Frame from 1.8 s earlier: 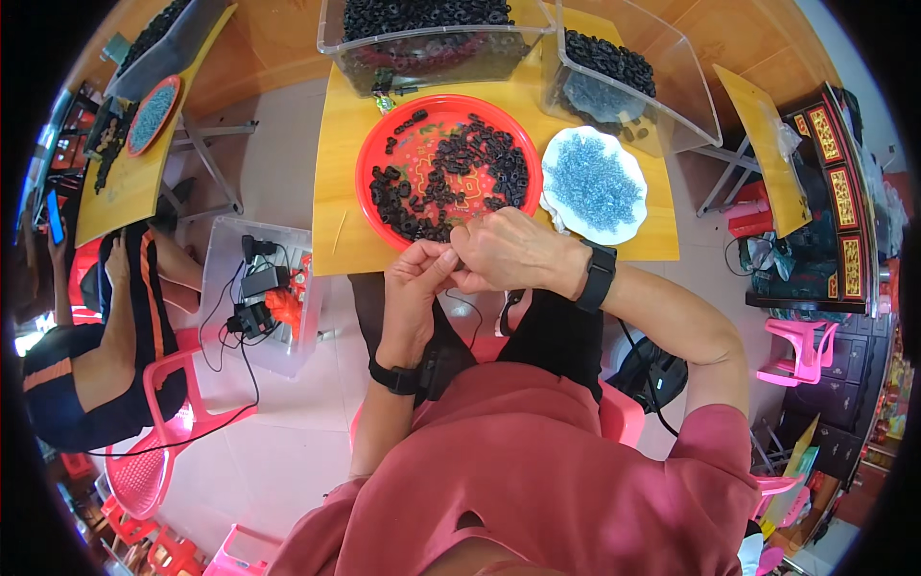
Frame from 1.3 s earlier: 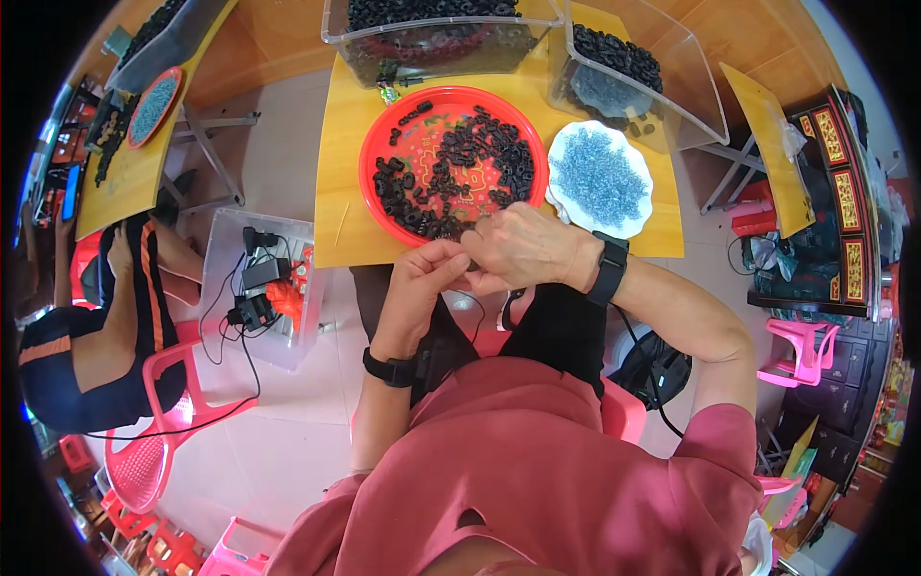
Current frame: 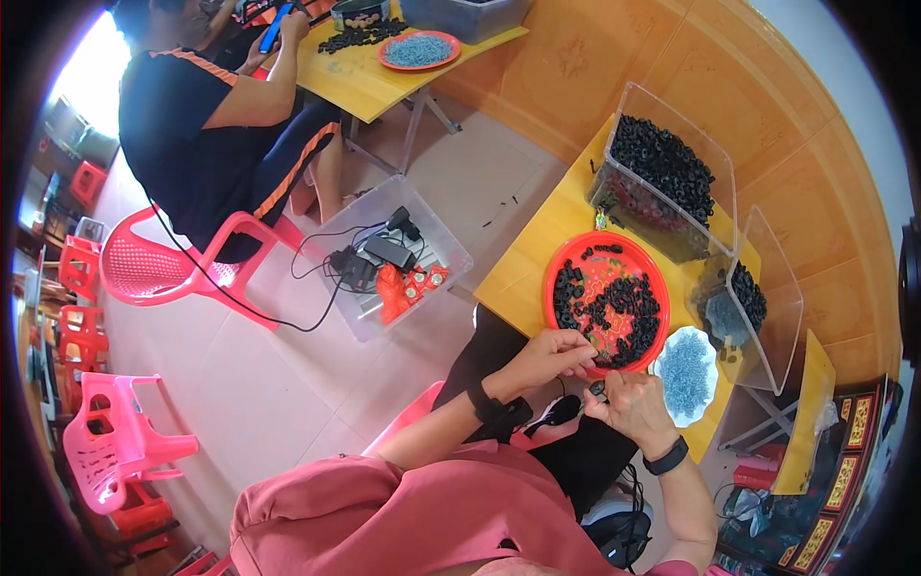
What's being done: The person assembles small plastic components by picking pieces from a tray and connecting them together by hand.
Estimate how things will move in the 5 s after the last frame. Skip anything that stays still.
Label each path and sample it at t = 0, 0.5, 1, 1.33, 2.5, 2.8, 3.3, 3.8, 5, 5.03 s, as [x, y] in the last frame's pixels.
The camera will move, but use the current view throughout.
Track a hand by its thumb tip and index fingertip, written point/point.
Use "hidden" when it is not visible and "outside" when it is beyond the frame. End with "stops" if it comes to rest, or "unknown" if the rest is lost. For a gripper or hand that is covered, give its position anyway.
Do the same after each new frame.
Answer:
left hand: [590, 351]/[593, 356] [599, 371]/[602, 376] [600, 365]/[600, 367] [594, 344]/[592, 351] [588, 335]/[585, 340] [588, 334]/[586, 339] [588, 333]/[587, 338] [585, 344]/[590, 343] [576, 487]/[508, 394] [586, 479]/[515, 379]
right hand: [584, 394]/[614, 393] [580, 381]/[604, 378] [569, 381]/[593, 382] [565, 371]/[587, 365] [558, 365]/[579, 358] [558, 364]/[579, 358] [558, 361]/[578, 352] [563, 370]/[583, 350] [641, 340]/[644, 374] [641, 342]/[645, 375]

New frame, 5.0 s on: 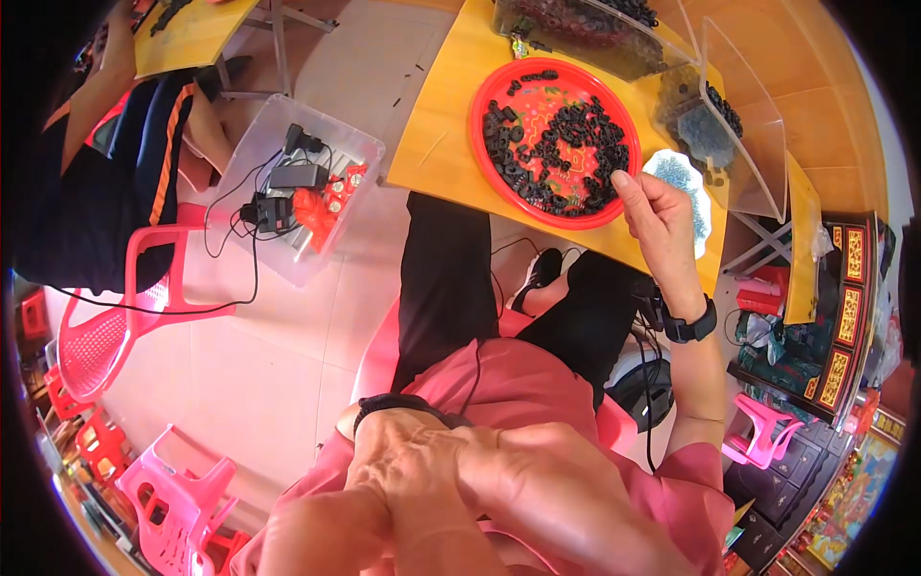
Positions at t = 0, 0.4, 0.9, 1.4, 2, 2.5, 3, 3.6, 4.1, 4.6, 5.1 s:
black oval plastic piece: hidden hidden hidden hidden [511, 184] [468, 180] [489, 189] [495, 196] [492, 193] [507, 205] [513, 209]
left hand: [541, 535]/[318, 391] [434, 508]/[335, 335] [463, 160]/[465, 159] [503, 200]/[499, 202] [508, 201]/[505, 175] [466, 185]/[476, 174] [482, 194]/[499, 174] [486, 195]/[501, 182] [482, 189]/[493, 186] [497, 202]/[506, 199] [497, 201]/[504, 198]
right hand: [606, 175]/[624, 216] [603, 180]/[621, 213] [570, 100]/[566, 84] [544, 89]/[545, 80] [520, 188]/[506, 160] [587, 162]/[585, 157] [559, 178]/[565, 172] [536, 210]/[541, 211] [537, 203]/[533, 190] [530, 217]/[520, 189] [521, 223]/[522, 196]

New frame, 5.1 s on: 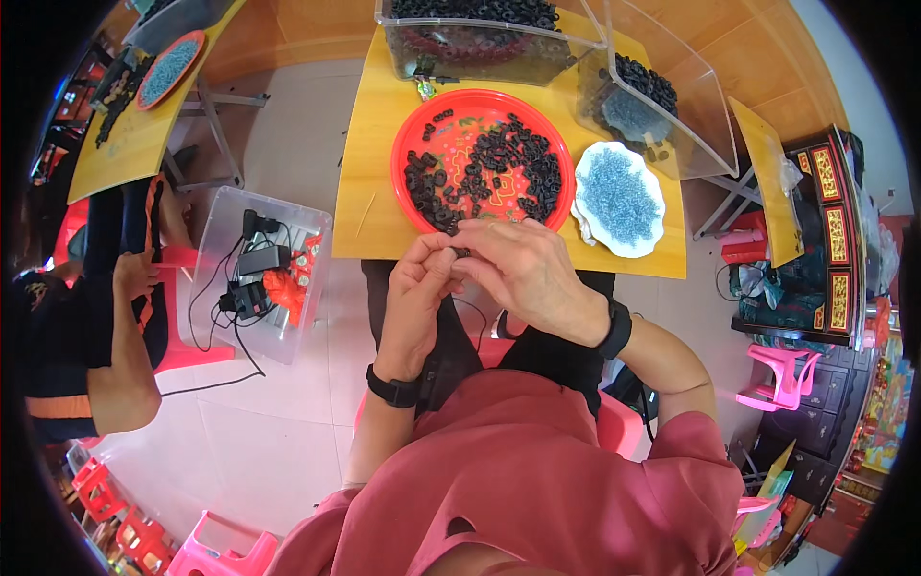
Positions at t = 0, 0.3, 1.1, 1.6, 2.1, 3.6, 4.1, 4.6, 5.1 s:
left hand: [445, 247]/[452, 241] [445, 255]/[453, 244] [434, 250]/[445, 234] [444, 252]/[454, 239] [459, 259]/[467, 251] [426, 247]/[432, 241] [422, 247]/[433, 242] [427, 250]/[439, 256] [434, 252]/[444, 256]
right hand: [469, 265]/[464, 239] [472, 267]/[465, 243] [501, 153]/[505, 147] [495, 239]/[473, 229] [493, 256]/[472, 232] [436, 263]/[427, 228] [440, 257]/[453, 242] [444, 272]/[460, 250] [448, 282]/[460, 262]

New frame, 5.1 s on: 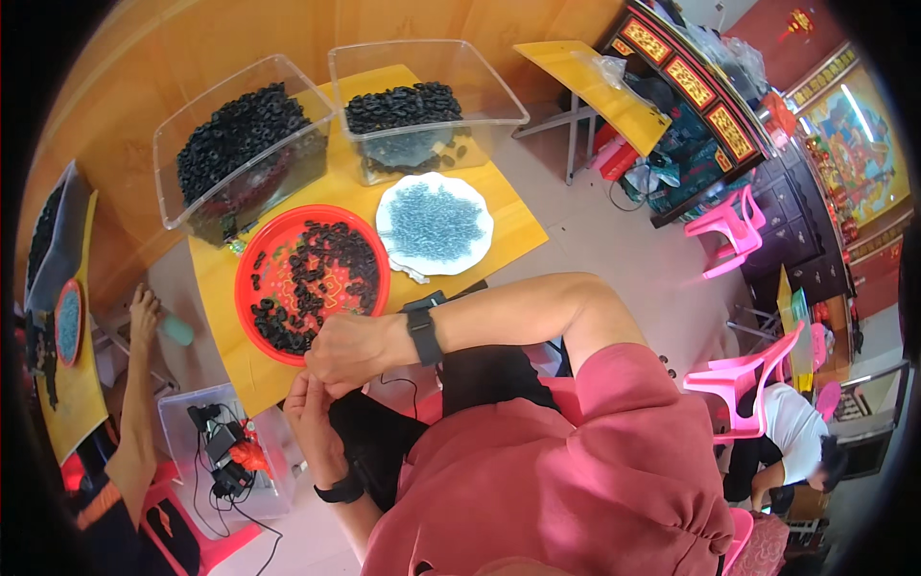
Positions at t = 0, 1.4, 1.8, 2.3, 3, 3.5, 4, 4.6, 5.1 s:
left hand: [310, 372]/[321, 370] [268, 432]/[262, 426] [312, 441]/[293, 413] [339, 438]/[328, 422] [373, 507]/[372, 501] [273, 369]/[291, 375] [297, 366]/[302, 368] [316, 363]/[302, 348] [311, 365]/[308, 350]
right hand: [336, 387]/[336, 366] [455, 360]/[473, 347] [435, 357]/[456, 346] [434, 355]/[455, 345] [438, 357]/[463, 346] [450, 377]/[461, 372] [306, 254]/[299, 247] [307, 325]/[309, 325] [339, 284]/[336, 280]

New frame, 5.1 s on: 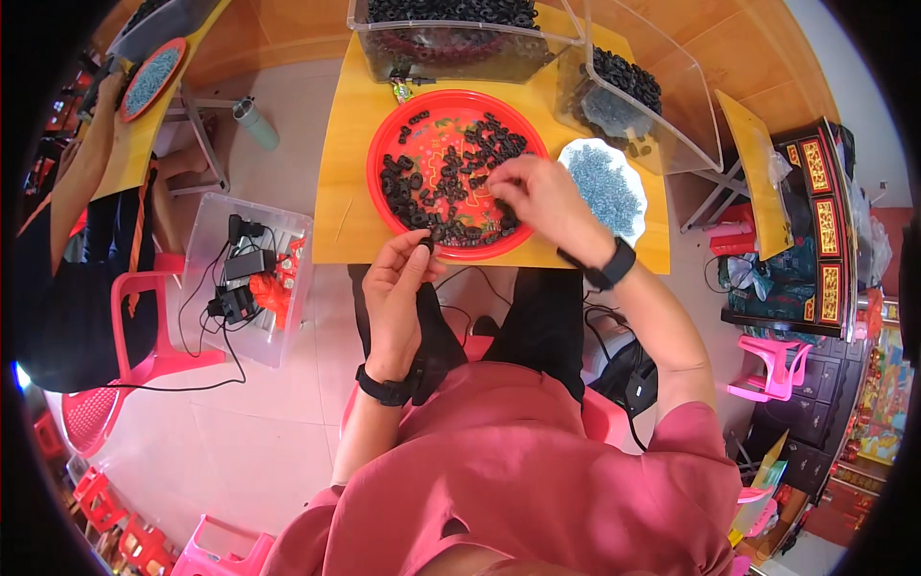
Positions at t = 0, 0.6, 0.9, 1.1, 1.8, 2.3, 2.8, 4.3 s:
right hand: [494, 193]/[491, 187] [488, 187]/[490, 180] [488, 194]/[482, 189] [485, 202]/[476, 202] [469, 241]/[463, 234] [457, 239]/[463, 230] [450, 252]/[458, 240] [425, 238]/[407, 229]

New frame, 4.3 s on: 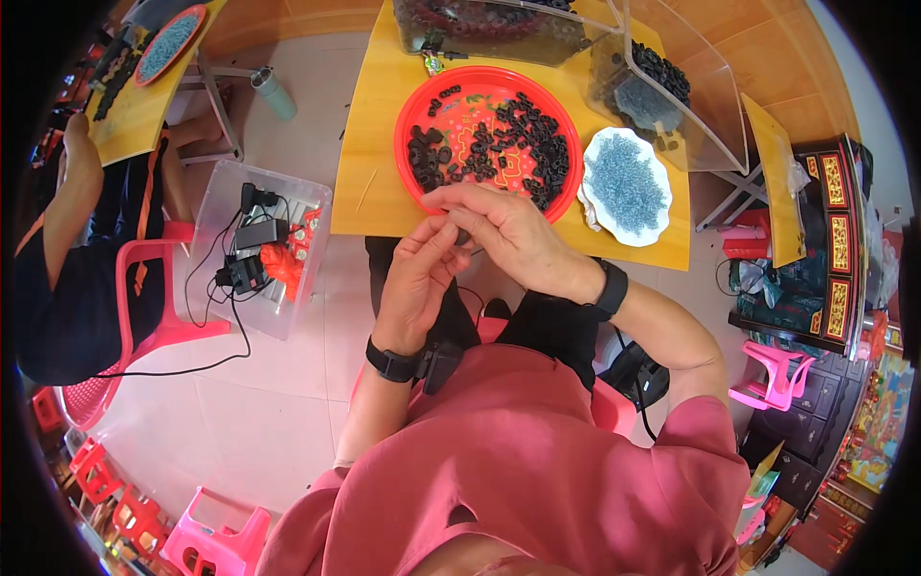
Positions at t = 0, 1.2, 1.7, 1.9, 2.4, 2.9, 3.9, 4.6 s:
right hand: [456, 212]/[436, 202] [476, 220]/[469, 220] [482, 225]/[471, 228] [484, 219]/[470, 225] [482, 209]/[468, 218] [480, 218]/[470, 219] [470, 223]/[469, 231] [467, 222]/[467, 230]

